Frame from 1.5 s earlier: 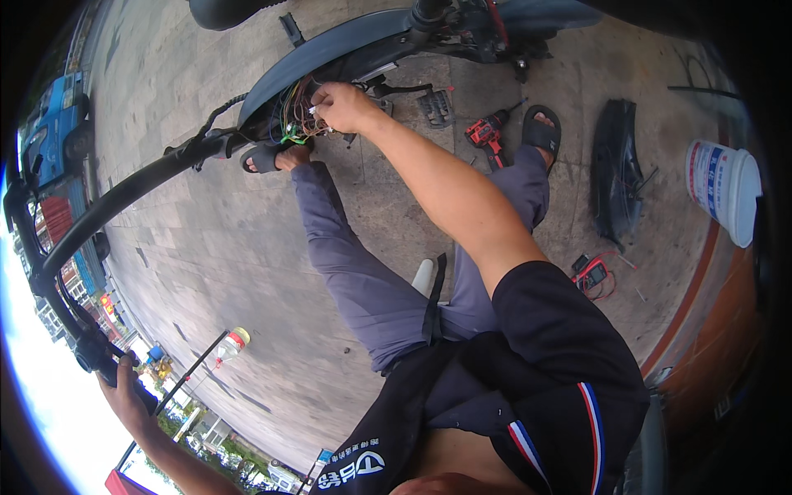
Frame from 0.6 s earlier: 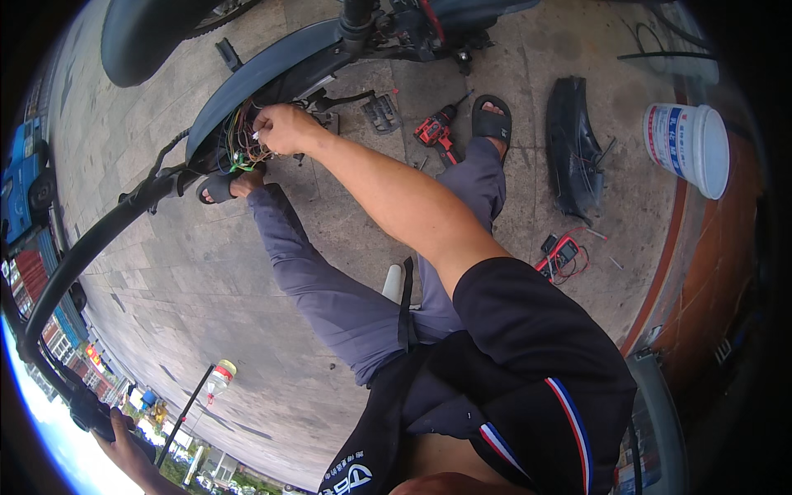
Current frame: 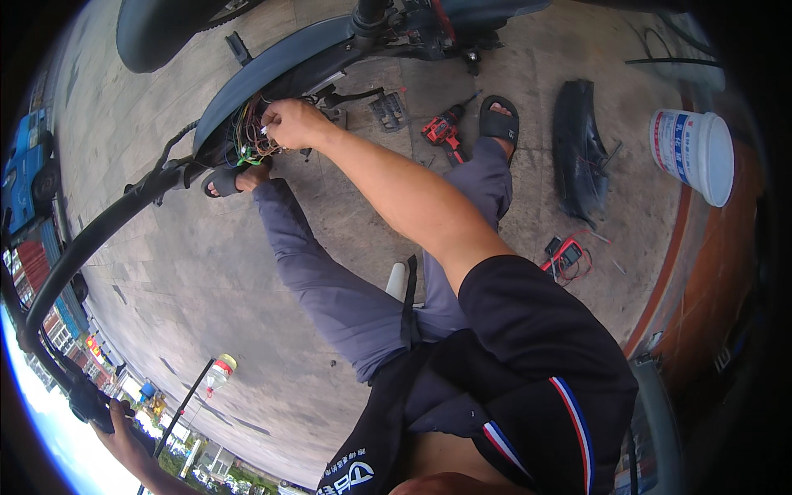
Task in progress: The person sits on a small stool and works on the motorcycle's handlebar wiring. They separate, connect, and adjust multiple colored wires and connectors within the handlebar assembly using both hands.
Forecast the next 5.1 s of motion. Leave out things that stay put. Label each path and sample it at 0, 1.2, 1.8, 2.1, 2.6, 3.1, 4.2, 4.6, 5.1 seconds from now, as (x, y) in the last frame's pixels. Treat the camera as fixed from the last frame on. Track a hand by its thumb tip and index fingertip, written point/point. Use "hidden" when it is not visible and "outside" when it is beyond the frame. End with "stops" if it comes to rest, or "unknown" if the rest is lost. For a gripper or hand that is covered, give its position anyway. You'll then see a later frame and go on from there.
bundle of colored wires with white connectors: (256, 131) (268, 133) (271, 131) (282, 129) stops
left hand: (111, 401)/(105, 397) (246, 247)/(240, 239) (263, 161)/(267, 161) (264, 127)/(255, 121) (263, 118)/(255, 113) (266, 132)/(264, 128) (270, 133)/(268, 124) stops
right hand: (268, 130)/(266, 125) (292, 117)/(290, 112) (294, 114)/(290, 111) (295, 116)/(292, 111) (292, 117)/(291, 111) (286, 119)/(286, 114) stops

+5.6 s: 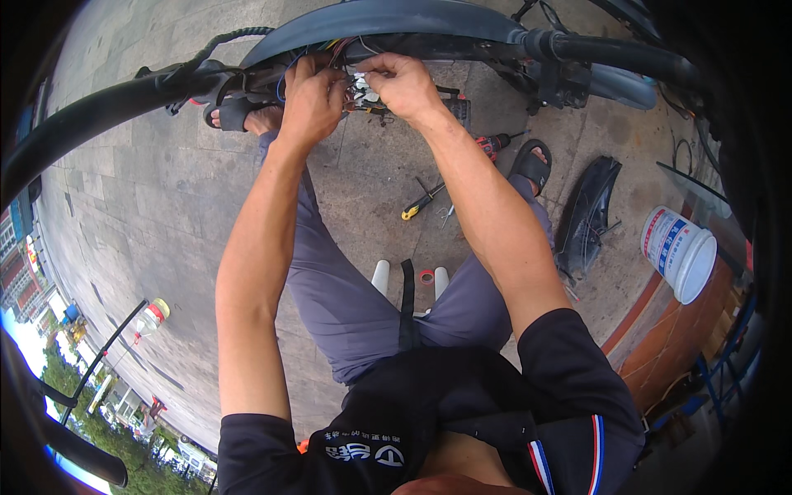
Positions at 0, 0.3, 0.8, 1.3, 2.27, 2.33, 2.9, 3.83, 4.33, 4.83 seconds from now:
bundle of colored wires with white connectors: (353, 85) (352, 86) (351, 87) (354, 87) (323, 76) (323, 76) (318, 73) (343, 77) stops
right hand: (365, 74)/(360, 70) (365, 77)/(359, 71) (363, 79)/(357, 74) (363, 77)/(356, 73) (351, 73)/(347, 65) (351, 73)/(346, 65) (337, 72)/(332, 67) (390, 88)/(384, 82) (378, 95)/(373, 86) (365, 103)/(364, 94)

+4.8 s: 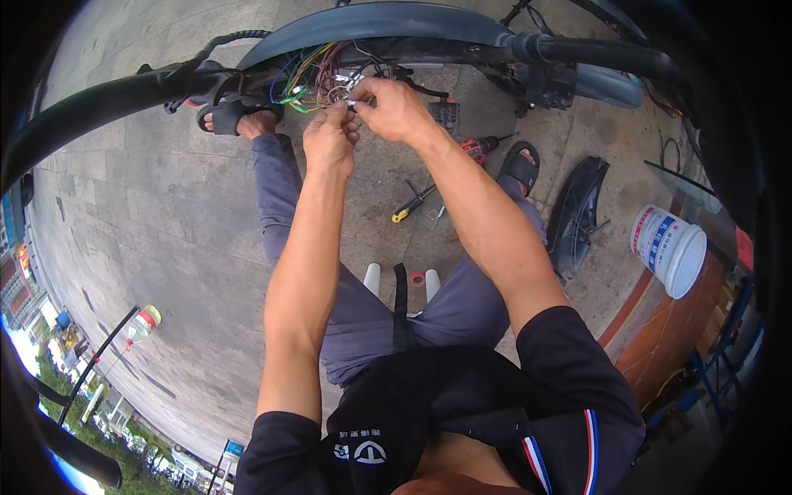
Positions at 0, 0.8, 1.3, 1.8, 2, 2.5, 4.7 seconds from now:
left hand: (340, 102)/(345, 106) (341, 103)/(348, 105) (336, 102)/(341, 102) (322, 127)/(334, 132) (285, 275)/(284, 234) unknown

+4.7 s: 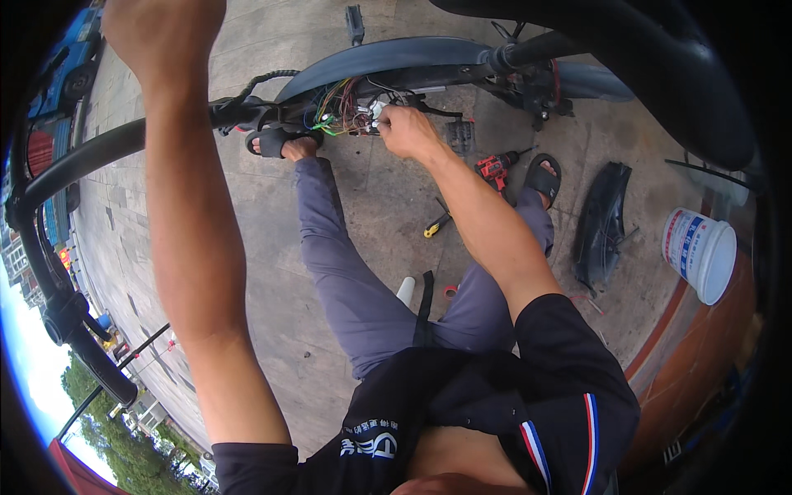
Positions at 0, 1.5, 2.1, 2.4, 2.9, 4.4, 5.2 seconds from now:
left hand: outside (368, 138)/(371, 130) (356, 131)/(362, 129) (356, 130)/(361, 129) (358, 129)/(362, 128) (359, 128)/(363, 127) (364, 127)/(365, 123)

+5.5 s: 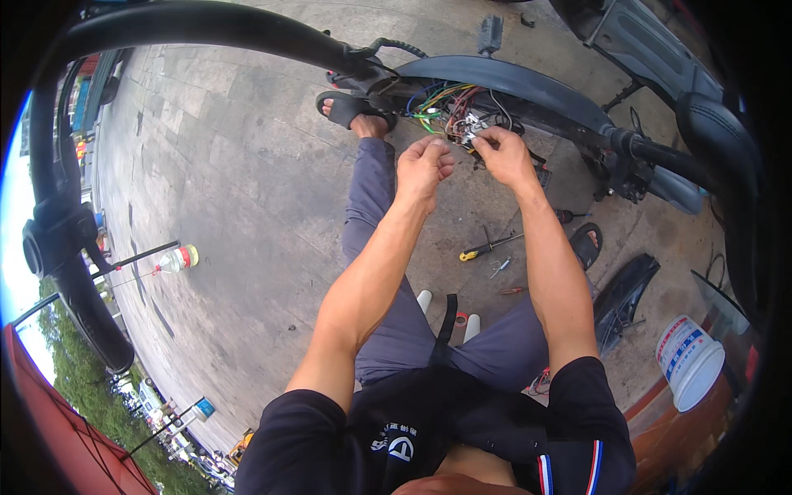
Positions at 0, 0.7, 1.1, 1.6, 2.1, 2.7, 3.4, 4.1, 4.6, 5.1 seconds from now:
left hand: (443, 142)/(444, 139) (303, 158)/(352, 95) (353, 368)/(378, 323) (359, 376)/(379, 322) (352, 338)/(362, 295) (279, 293)/(325, 258) (278, 299)/(328, 267) (294, 315)/(338, 289) (355, 345)/(389, 315) (345, 350)/(382, 312)
right hand: (474, 140)/(476, 138) (487, 139)/(489, 133) (483, 148)/(485, 140) (492, 152)/(493, 138) (495, 144)/(500, 125) (500, 137)/(504, 126) (483, 154)/(483, 143) (479, 149)/(477, 139) stops

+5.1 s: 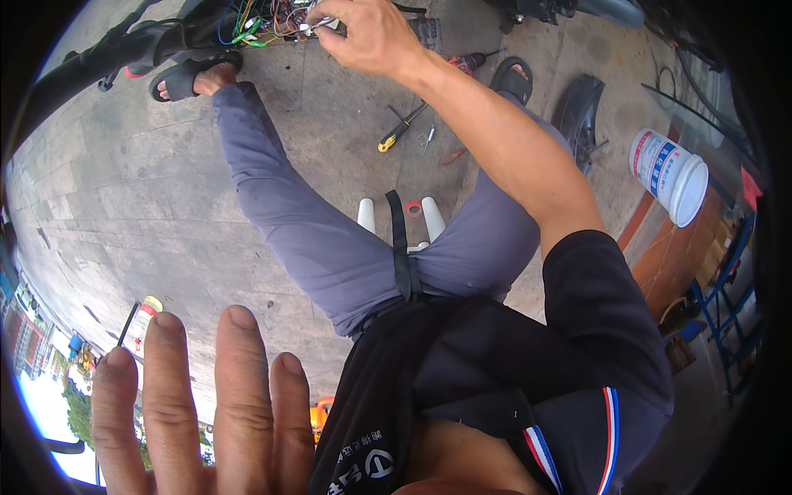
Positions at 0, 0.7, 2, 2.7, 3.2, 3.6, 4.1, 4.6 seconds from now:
bundle of colored wires with white connectors: (282, 21) (292, 17) (288, 16) (289, 9) (301, 6) stops
left hand: (267, 413)/(276, 342) (255, 418)/(262, 352) (262, 421)/(260, 345) (196, 435)/(269, 344) (125, 326)/(109, 194) (82, 326)/(71, 229) (313, 242)/(305, 184) (372, 31)/(359, 17)
right hand: (322, 25)/(316, 15) outside (326, 2)/(320, 6) (319, 10)/(317, 10) outside outside outside outside

